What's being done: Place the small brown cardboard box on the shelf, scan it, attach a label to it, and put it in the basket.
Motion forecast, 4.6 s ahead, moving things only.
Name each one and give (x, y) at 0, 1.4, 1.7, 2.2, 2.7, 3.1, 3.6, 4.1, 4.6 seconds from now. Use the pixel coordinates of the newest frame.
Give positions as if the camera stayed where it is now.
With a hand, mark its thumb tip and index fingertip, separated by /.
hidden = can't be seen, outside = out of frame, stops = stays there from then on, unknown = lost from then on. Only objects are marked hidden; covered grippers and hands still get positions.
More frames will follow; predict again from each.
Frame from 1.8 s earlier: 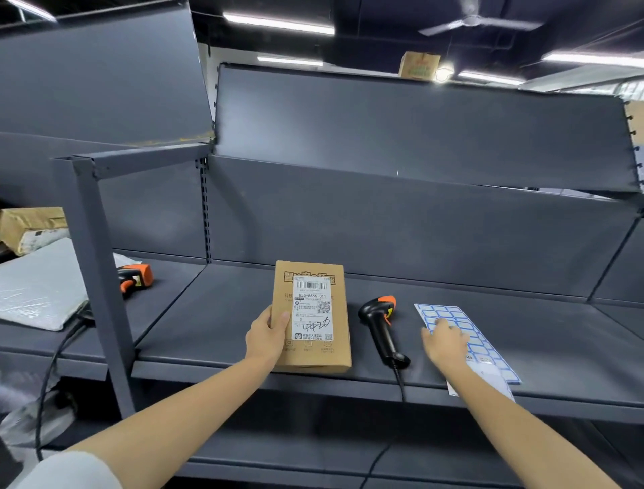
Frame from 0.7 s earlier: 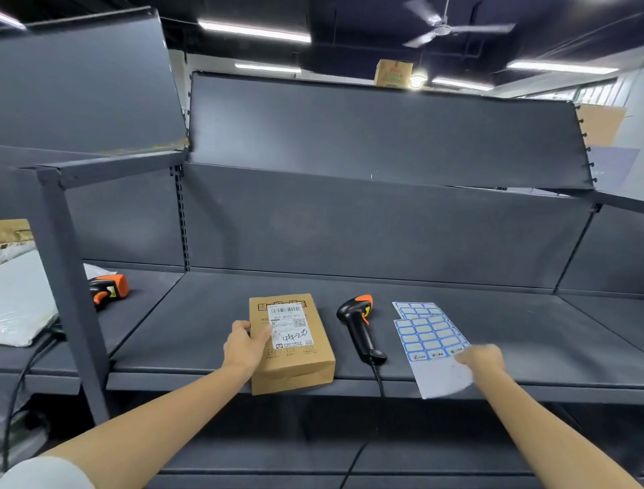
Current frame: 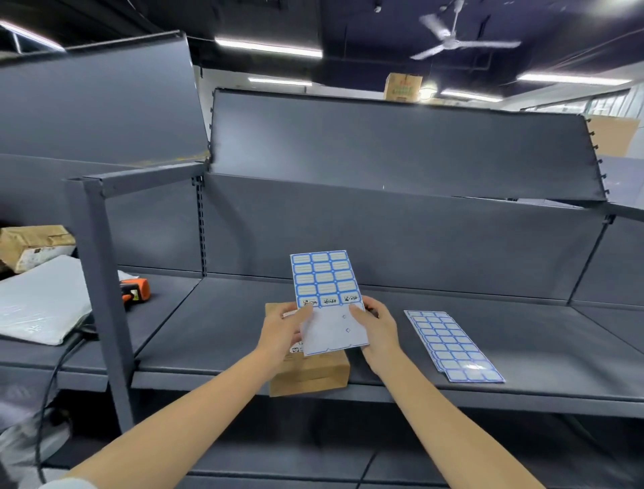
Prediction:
partly used sheet of blue-bordered labels: (328, 301) (283, 330) (286, 331) (284, 335) (247, 330) (251, 329) (265, 321) (388, 317) (447, 341)
small blue-bordered sticker: (350, 297) (308, 316) (310, 316) (313, 311) (327, 327) (316, 347) stops
small blue-bordered sticker: (329, 299) (290, 315) (292, 316) (284, 320) (251, 319) (254, 317) (266, 310) (388, 301) hidden
left hand: (311, 305)/(306, 304) (295, 328)/(288, 314) (297, 330)/(288, 315) (288, 335)/(282, 318) (255, 333)/(250, 317) (260, 332)/(254, 315) (273, 323)/(267, 305) (341, 314)/(328, 289) (278, 330)/(263, 314)
right hand: (348, 311)/(355, 300) (306, 316)/(302, 311) (312, 323)/(309, 317) (321, 308)/(315, 313) (326, 325)/(326, 332) (315, 345)/(314, 345) (337, 314)/(330, 328) (414, 314)/(411, 309) (468, 331)/(470, 329)

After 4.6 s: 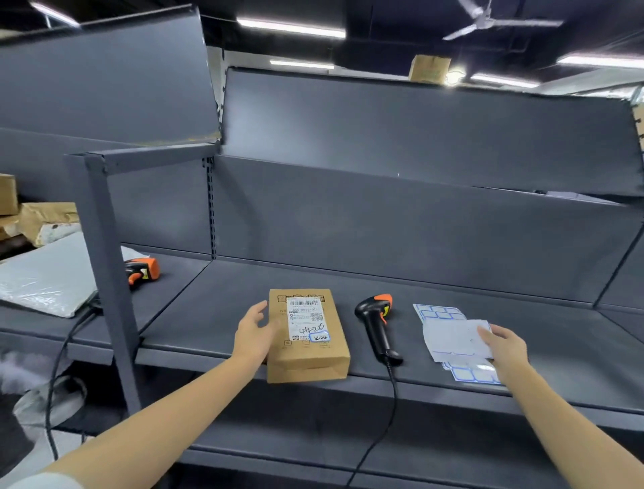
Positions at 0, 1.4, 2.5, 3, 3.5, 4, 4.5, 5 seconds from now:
small brown cardboard box: (307, 334) (309, 332) (308, 333) (307, 326) (333, 437) outside outside outside
partly used sheet of blue-bordered labels: (456, 339) (479, 339) (464, 348) stops
small blue-bordered sticker: (318, 336) (320, 335) (320, 336) (321, 344) (345, 447) outside outside outside
small blue-bordered sticker: hidden (478, 330) (465, 350) stops
left hand: (278, 316)/(265, 299) (286, 333)/(272, 310) (286, 329)/(278, 326) (282, 329)/(282, 319) (295, 410)/(292, 389) outside/(310, 480) outside outside
right hand: (479, 330)/(482, 328) (501, 352)/(506, 337) (375, 313)/(366, 314) (341, 322)/(337, 320) (354, 413)/(360, 397) outside outside outside

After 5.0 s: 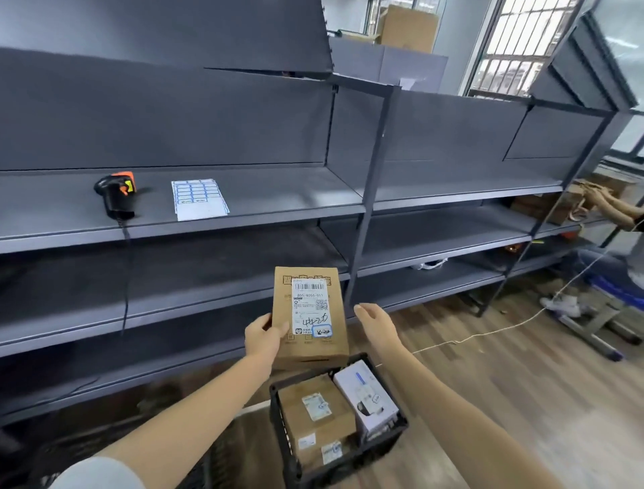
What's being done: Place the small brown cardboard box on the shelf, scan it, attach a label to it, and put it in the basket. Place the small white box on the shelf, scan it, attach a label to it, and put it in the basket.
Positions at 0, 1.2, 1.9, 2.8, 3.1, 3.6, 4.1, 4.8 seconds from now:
small brown cardboard box: (310, 317) (364, 324) (365, 386) stops
small blue-bordered sticker: (322, 331) (384, 321) (377, 385) (384, 371) hidden hidden hidden hidden
left hand: (283, 325)/(283, 316) (357, 330)/(348, 322) (358, 390)/(349, 386) (353, 346)/(342, 341) (325, 299)/(309, 293) (222, 259)/(199, 248) (41, 325)/(4, 311) outside
right hand: (355, 306)/(356, 305) (394, 300)/(392, 298) (381, 362)/(378, 355) (370, 335)/(367, 327) (341, 283)/(335, 273) (248, 243)/(240, 226) (92, 300)/(93, 276) (8, 284)/(19, 269)

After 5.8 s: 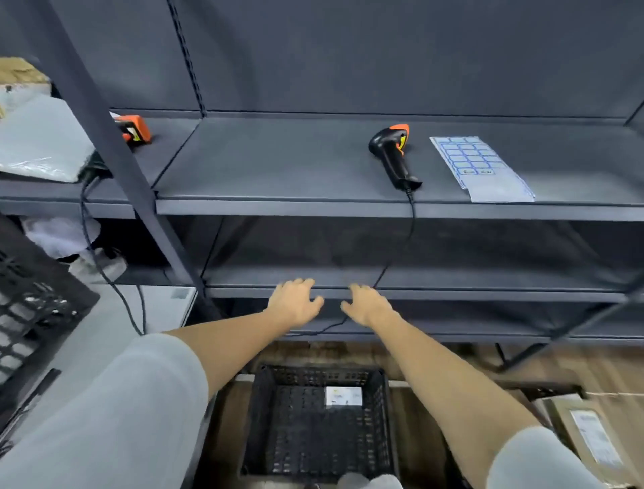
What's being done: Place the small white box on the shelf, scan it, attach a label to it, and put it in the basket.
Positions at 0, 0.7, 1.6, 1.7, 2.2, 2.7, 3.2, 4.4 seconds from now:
small white box: (344, 396) (344, 396) (337, 397) (337, 398) (338, 394) (332, 341) (328, 264) (324, 123)
left hand: (319, 293)/(310, 280) (327, 388)/(323, 376) (317, 406)/(314, 392) (316, 406)/(313, 392) (319, 401)/(314, 382) (314, 346)/(305, 312) (313, 274)/(300, 228) (307, 145)/(279, 104)
right hand: (342, 301)/(351, 289) (343, 399)/(348, 387) (353, 405)/(352, 382) (353, 405)/(351, 387) (352, 406)/(352, 382) (352, 353)/(349, 326) (352, 278)/(350, 247) (394, 142)/(402, 132)

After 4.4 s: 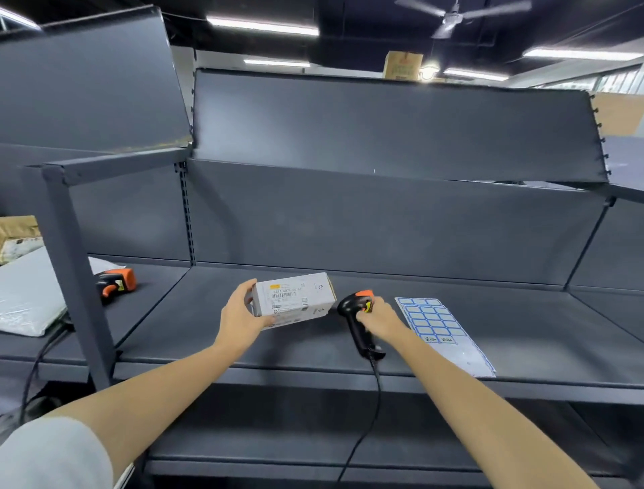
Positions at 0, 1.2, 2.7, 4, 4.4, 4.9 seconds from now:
black and orange barcode scanner: (359, 322) (317, 309) (341, 297) (354, 336) stops
small white box: (294, 299) (295, 284) (286, 283) (299, 326) (302, 322) (295, 335)
left hand: (276, 320)/(256, 282) (287, 304)/(273, 268) (276, 307)/(259, 271) (281, 335)/(267, 298) (275, 329)/(261, 294) (273, 324)/(248, 287)
right hand: (358, 316)/(366, 303) (313, 312)/(317, 318) (348, 320)/(366, 304) (439, 337)/(458, 331) (448, 338)/(468, 341) (460, 352)/(485, 349)

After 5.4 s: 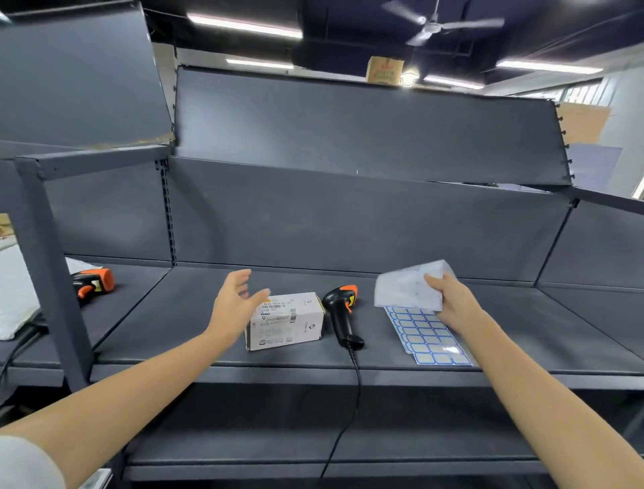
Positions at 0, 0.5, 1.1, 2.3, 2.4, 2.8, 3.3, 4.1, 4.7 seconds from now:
partly used sheet of blue-bordered labels: (413, 286) (319, 291) (290, 302) (277, 296) (276, 295) (256, 291) (230, 284) (236, 282) (306, 281)
small blue-bordered sticker: (385, 308) (318, 274) (299, 284) (297, 279) (296, 277) (305, 266) (303, 297) (297, 308) hidden
left hand: (268, 289)/(250, 270) (307, 289)/(311, 280) (283, 289)/(287, 289) (270, 288)/(277, 279) (266, 288)/(274, 277) (244, 288)/(251, 272) (216, 282)/(221, 265) (222, 280)/(226, 263) (293, 278)/(290, 256)
right hand: (423, 279)/(419, 273) (334, 291)/(330, 271) (300, 285)/(297, 277) (300, 279)/(295, 285) (300, 278)/(295, 284) (315, 268)/(309, 270) (305, 294)/(306, 295) (304, 313)/(299, 300) (334, 262)/(330, 259)

